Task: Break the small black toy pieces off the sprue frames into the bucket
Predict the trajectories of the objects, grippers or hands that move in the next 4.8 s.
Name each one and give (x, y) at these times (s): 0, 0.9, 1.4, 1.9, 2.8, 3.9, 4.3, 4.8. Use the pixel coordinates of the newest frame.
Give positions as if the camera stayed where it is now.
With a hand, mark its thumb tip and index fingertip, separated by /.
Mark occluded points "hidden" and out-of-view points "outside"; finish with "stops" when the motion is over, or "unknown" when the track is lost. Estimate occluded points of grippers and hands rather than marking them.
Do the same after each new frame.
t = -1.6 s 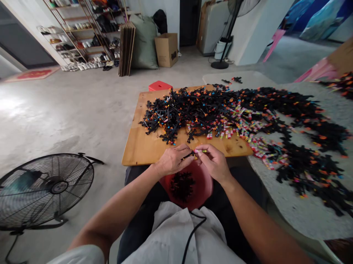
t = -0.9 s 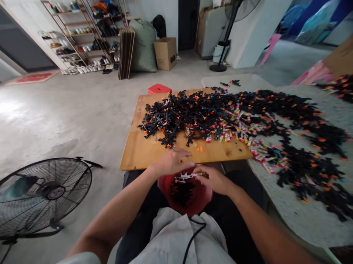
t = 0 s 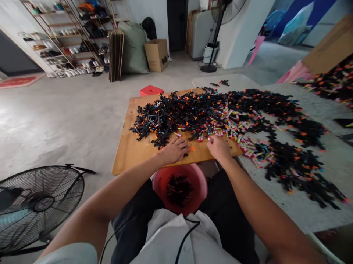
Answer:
black plastic toy piece: (185, 153) (184, 158) (182, 161) hidden hidden hidden hidden hidden
pink and white toy dart: (210, 139) (194, 155) (191, 161) hidden hidden hidden hidden hidden
black toy piece with blue tip: hidden hidden hidden hidden (167, 135) (173, 140) stops
pink and white toy dart: hidden hidden hidden hidden (201, 137) (186, 149) (185, 152) (184, 152)
left hand: (184, 155)/(189, 151) (190, 162)/(189, 159) (188, 165)/(187, 166) (177, 150)/(176, 150) (172, 136)/(167, 133) (173, 128)/(172, 134) stops
right hand: (209, 142)/(209, 140) (193, 155)/(190, 155) (192, 160)/(188, 160) (202, 153)/(202, 158) (200, 139)/(202, 139) (187, 151)/(186, 149) (186, 152)/(186, 152) (186, 153)/(185, 151)

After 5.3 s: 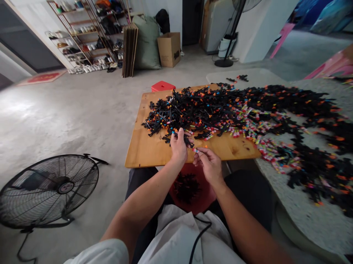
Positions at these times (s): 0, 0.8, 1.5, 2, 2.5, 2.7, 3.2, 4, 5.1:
black toy piece with blue tip: (185, 139) (185, 140) (186, 156) hidden hidden hidden hidden hidden hidden
pink and white toy dart: (196, 151) (196, 150) (193, 170) hidden hidden hidden hidden hidden hidden
black plastic toy piece: hidden hidden hidden (199, 131) (196, 136) (196, 137) (194, 137) (194, 138) hidden
pink and white toy dart: hidden hidden hidden (206, 138) (202, 147) (205, 146) (204, 146) (206, 148) hidden
left hand: (182, 126)/(184, 134) (181, 127)/(182, 134) (181, 138)/(182, 146) (200, 138)/(202, 131) (203, 131)/(198, 135) (202, 132)/(199, 136) (200, 132)/(198, 136) (202, 135)/(199, 138) (188, 156)/(185, 156)
right hand: (199, 151)/(196, 150) (198, 151)/(196, 148) (209, 150)/(206, 151) (208, 140)/(207, 138) (204, 148)/(203, 148) (206, 147)/(204, 146) (207, 147)/(204, 146) (209, 146)/(208, 147) (222, 150)/(220, 154)

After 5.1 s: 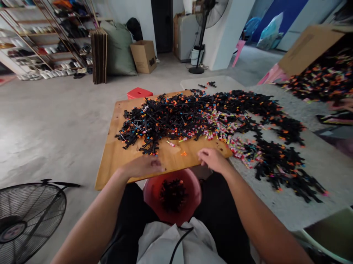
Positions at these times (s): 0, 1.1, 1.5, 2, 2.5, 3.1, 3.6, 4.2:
black plastic toy piece: hidden (175, 153) (178, 158) (178, 160) (180, 162) hidden hidden hidden
pink and white toy dart: hidden (192, 149) (188, 157) (187, 158) (187, 161) hidden hidden hidden
pink and white toy dart: (170, 144) (170, 144) (170, 144) (170, 144) (170, 144) (170, 144) (169, 148) (168, 156)
black plastic toy piece: hidden hidden hidden hidden hidden (151, 152) (159, 160) (159, 160)
left hand: (166, 167)/(164, 166) (179, 156)/(178, 152) (184, 164)/(180, 158) (182, 164)/(181, 157) (184, 167)/(184, 159) (154, 150)/(156, 148) (156, 155)/(161, 151) (160, 142)/(159, 141)
right hand: (199, 154)/(198, 158) (192, 150)/(193, 150) (189, 157)/(188, 156) (189, 158)/(186, 155) (189, 162)/(185, 161) (200, 152)/(198, 156) unknown

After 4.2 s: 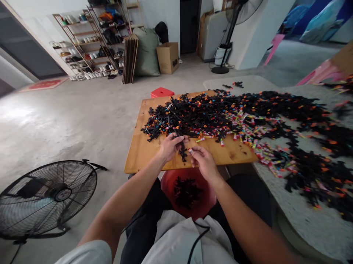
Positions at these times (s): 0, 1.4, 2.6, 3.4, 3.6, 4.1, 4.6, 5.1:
black plastic toy piece: (180, 136) (186, 144) (186, 145) (185, 147) (186, 146) (186, 146) (183, 162) hidden
pink and white toy dart: (191, 150) (198, 153) (196, 153) (195, 154) (196, 154) (197, 152) (194, 166) hidden
left hand: (184, 137)/(182, 136) (188, 137)/(186, 141) (186, 137)/(184, 142) (186, 138)/(185, 142) (187, 140)/(184, 143) (187, 139)/(186, 144) (175, 156)/(175, 157) (182, 158)/(190, 154)
right hand: (192, 151)/(193, 151) (198, 152)/(198, 154) (199, 152)/(196, 154) (198, 152)/(196, 153) (199, 152)/(197, 154) (200, 150)/(199, 153) (197, 165)/(195, 168) (200, 152)/(198, 154)

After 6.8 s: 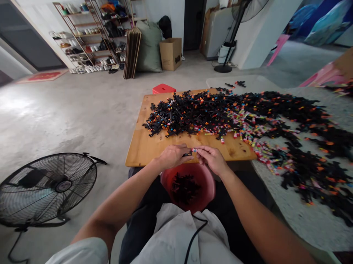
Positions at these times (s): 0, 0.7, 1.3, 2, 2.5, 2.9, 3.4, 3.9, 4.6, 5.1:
black plastic toy piece: (188, 153) (189, 157) (190, 156) (191, 158) (191, 158) (192, 161) (189, 184) hidden hidden hidden
pink and white toy dart: (195, 150) (197, 157) (199, 155) (199, 158) (200, 157) (200, 160) (198, 181) hidden hidden hidden
black plastic toy piece: hidden hidden hidden hidden hidden hidden hidden (169, 134) (181, 138) (185, 140)
pink and white toy dart: hidden hidden hidden hidden hidden hidden (223, 140) (220, 138) (192, 148) (192, 148)
left hand: (192, 158)/(191, 156) (195, 163)/(195, 159) (197, 162)/(197, 155) (197, 163)/(192, 163) (197, 164)/(193, 162) (197, 166)/(194, 164) (192, 162)/(190, 161) (173, 139)/(172, 137) (183, 136)/(183, 138) (189, 137)/(192, 142)
right hand: (198, 150)/(194, 150) (198, 158)/(194, 158) (200, 155)/(196, 154) (201, 157)/(197, 157) (204, 157)/(199, 156) (202, 159)/(198, 158) (201, 173)/(200, 177) (220, 140)/(220, 141) (192, 150)/(192, 149) (194, 150)/(193, 149)

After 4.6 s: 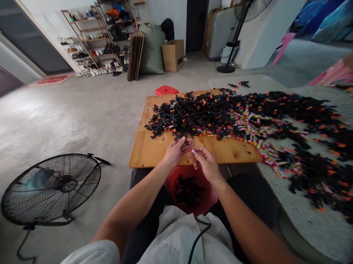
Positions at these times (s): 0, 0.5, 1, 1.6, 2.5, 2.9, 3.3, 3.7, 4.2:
black plastic toy piece: (183, 140) (187, 142) (187, 143) (189, 179) hidden hidden hidden hidden hidden
pink and white toy dart: (194, 150) (195, 150) (195, 150) (201, 174) hidden hidden hidden hidden hidden
pink and white toy dart: hidden hidden hidden hidden (203, 142) (191, 148) (191, 150) stops
left hand: (185, 137)/(185, 140) (192, 139)/(194, 143) (192, 140)/(193, 144) (176, 142)/(177, 140) (179, 130)/(180, 134) (177, 127)/(180, 134) (179, 128)/(182, 134) (179, 128)/(182, 135) (179, 130)/(182, 138)
right hand: (194, 152)/(194, 151) (196, 152)/(195, 151) (198, 151)/(196, 149) (201, 171)/(200, 172) (203, 141)/(205, 140) (194, 152)/(192, 147) (194, 155)/(191, 148) (193, 158)/(190, 149) (194, 153)/(192, 151)

